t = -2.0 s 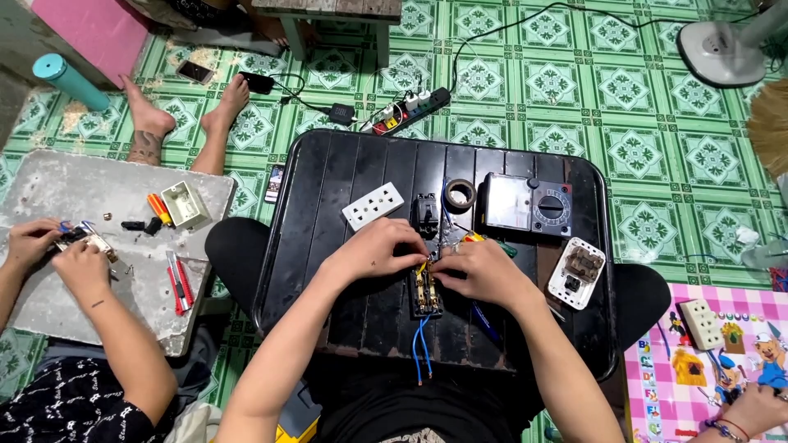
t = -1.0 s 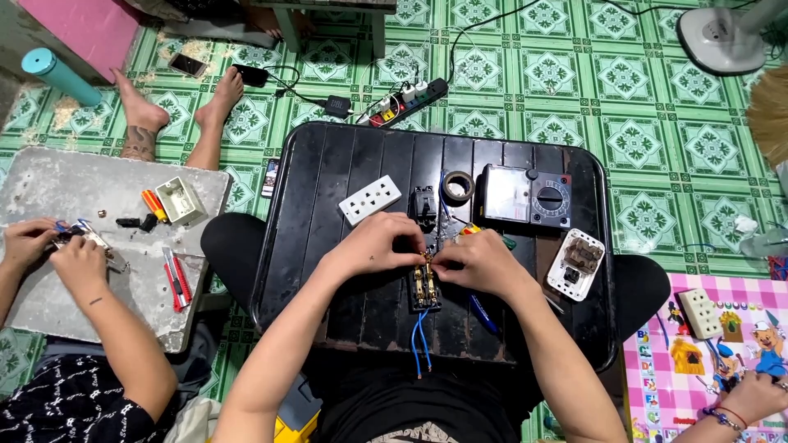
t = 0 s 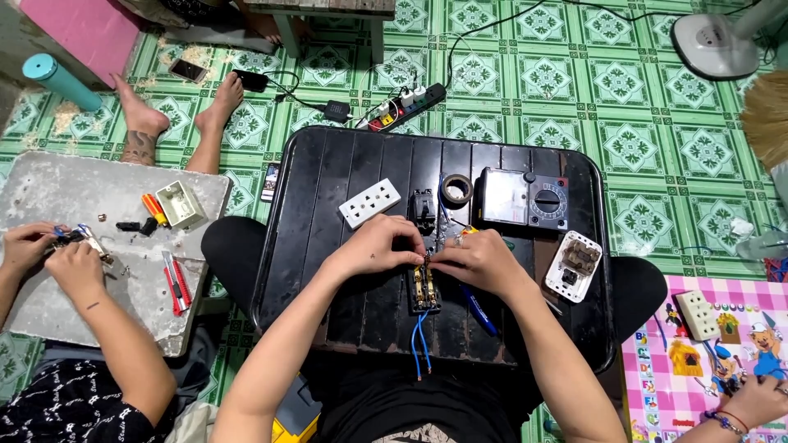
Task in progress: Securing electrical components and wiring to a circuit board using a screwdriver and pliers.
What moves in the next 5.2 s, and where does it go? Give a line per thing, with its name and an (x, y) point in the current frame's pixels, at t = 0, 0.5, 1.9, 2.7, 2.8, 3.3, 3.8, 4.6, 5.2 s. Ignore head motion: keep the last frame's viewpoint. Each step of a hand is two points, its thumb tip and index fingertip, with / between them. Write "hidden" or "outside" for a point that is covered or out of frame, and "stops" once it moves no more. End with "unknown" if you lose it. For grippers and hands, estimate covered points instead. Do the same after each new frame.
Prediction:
blue-handled pliers: (478, 309) (478, 309) (475, 290) (487, 323) stops
right hand: (434, 261)/(438, 259) (435, 261)/(442, 259) (478, 279)/(482, 274) (437, 271)/(444, 272) stops

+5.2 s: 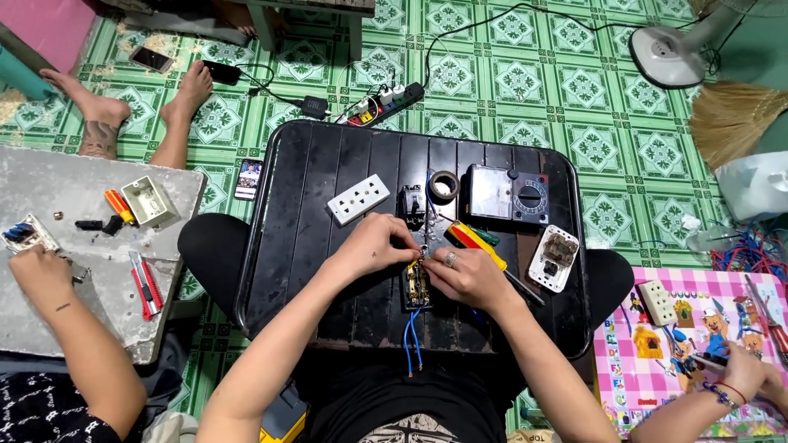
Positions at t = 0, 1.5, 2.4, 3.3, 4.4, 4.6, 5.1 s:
yellow and red screwdriver: (475, 244) (479, 244) (461, 213) (459, 222) (452, 242) (449, 244) (442, 244)
blue-handled pliers: (478, 314) (466, 287) stops
right hand: (426, 264)/(432, 266) (510, 273)/(506, 267) (450, 237)/(494, 182) (445, 244)/(487, 198) (463, 238)/(459, 227) (452, 251)/(460, 229) (456, 246)/(449, 229)

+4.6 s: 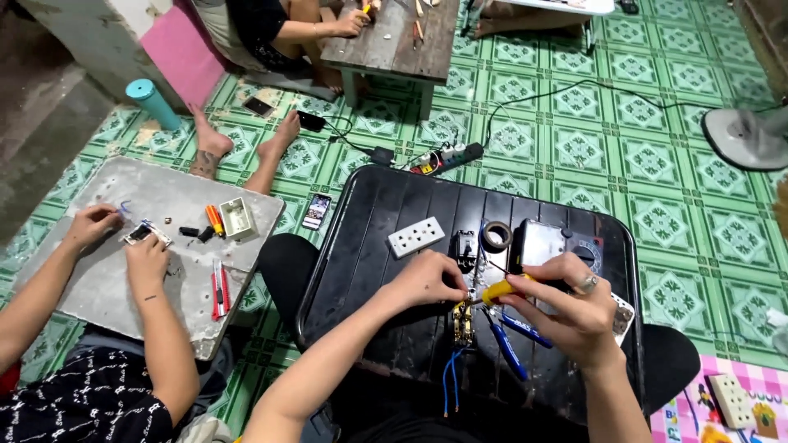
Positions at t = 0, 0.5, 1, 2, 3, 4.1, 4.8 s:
black socket board with blue and yellow wires: (463, 325) (460, 326) (456, 325) (458, 328) (449, 316) (449, 316) (465, 319)
yellow and red screwdriver: (499, 289) (492, 288) (482, 289) (488, 289) (483, 286) (546, 285) (487, 325)
left hand: (459, 296)/(462, 290) (458, 296)/(460, 290) (456, 297)/(461, 291) (456, 298)/(460, 293) (446, 319)/(462, 294) (441, 318)/(466, 288) (454, 310)/(489, 290)
right hand: (500, 297)/(511, 276) (505, 294)/(500, 275) (497, 297)/(483, 278) (502, 299)/(490, 277) (500, 296)/(485, 267) (558, 294)/(587, 278) (476, 377)/(479, 364)

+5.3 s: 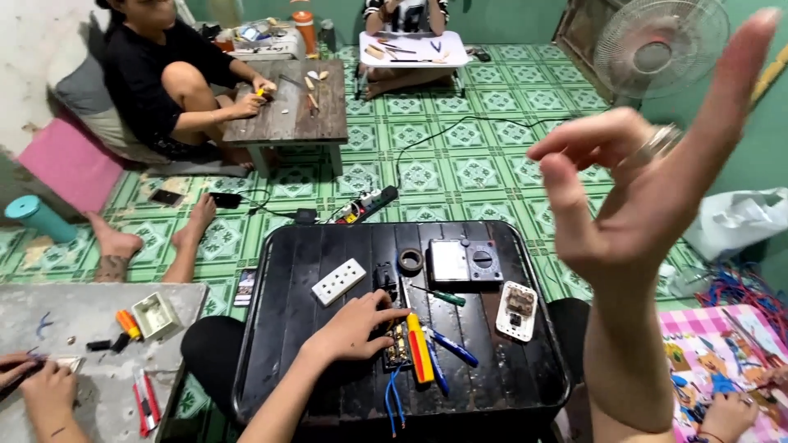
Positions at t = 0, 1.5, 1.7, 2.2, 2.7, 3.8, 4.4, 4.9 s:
left hand: (389, 341)/(408, 313) (390, 346)/(401, 314) (391, 348)/(405, 297) (389, 348)/(402, 297) (395, 348)/(405, 321) stops
right hand: (561, 199)/(702, 119) (638, 111)/(646, 53) (586, 136)/(595, 80) (586, 79)/(624, 44) (558, 96)/(581, 58) (425, 325)/(420, 326) unknown

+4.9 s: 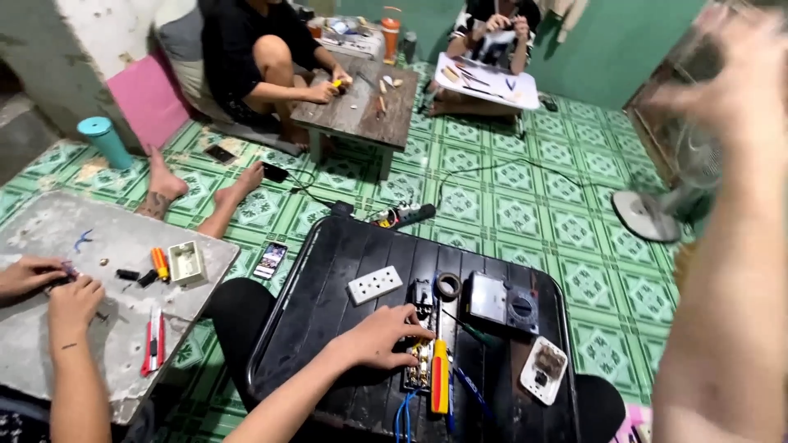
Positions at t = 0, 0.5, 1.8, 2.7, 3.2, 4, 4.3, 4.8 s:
black socket board with blue and yellow wires: (421, 365) (421, 365) (426, 362) (420, 353) (420, 342) (424, 343) (413, 336) (422, 348)
yellow and red screwdriver: (440, 373) (440, 373) (449, 372) (439, 373) (436, 374) (508, 321) (531, 317) (555, 308)
left hand: (414, 360)/(431, 337) (412, 355)/(430, 333) (415, 358)/(437, 325) (412, 355)/(429, 320) (413, 345)/(428, 307) (416, 348)/(436, 313) (407, 343)/(418, 301) (423, 359)/(409, 340)
right hand: (653, 97)/(693, 31) (518, 207)/(528, 174) (459, 352)/(448, 347) (443, 397)/(443, 377) (450, 376)/(437, 365) (495, 331)/(512, 308) (525, 324)/(537, 304) (542, 309)/(560, 296)

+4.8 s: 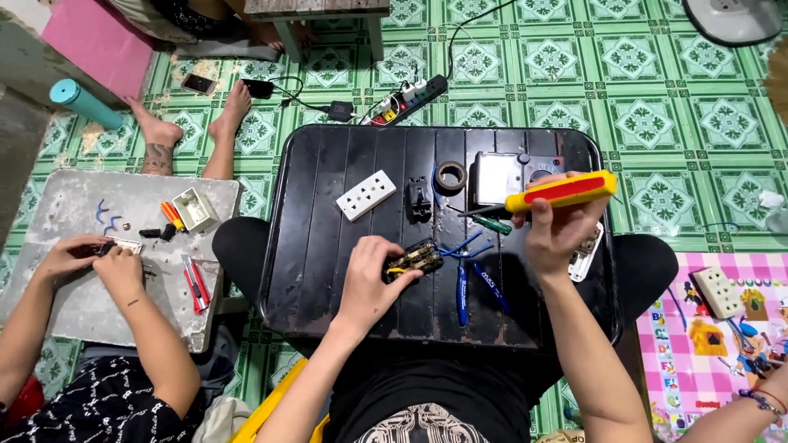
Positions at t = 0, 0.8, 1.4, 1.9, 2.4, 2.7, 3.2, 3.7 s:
yellow and red screwdriver: (557, 193) (508, 209) (460, 214) (458, 212) (438, 213) (433, 215) stops
left hand: (419, 272)/(399, 255) (425, 269)/(428, 226) (423, 272)/(429, 231) (424, 271)/(427, 236) stops
right hand: (539, 198)/(566, 176) (481, 219)/(513, 188) (444, 231)/(467, 195) (442, 229)/(464, 193) (432, 223)/(438, 184) (438, 215)/(434, 191) (440, 217)/(434, 199) (439, 216)/(431, 203)

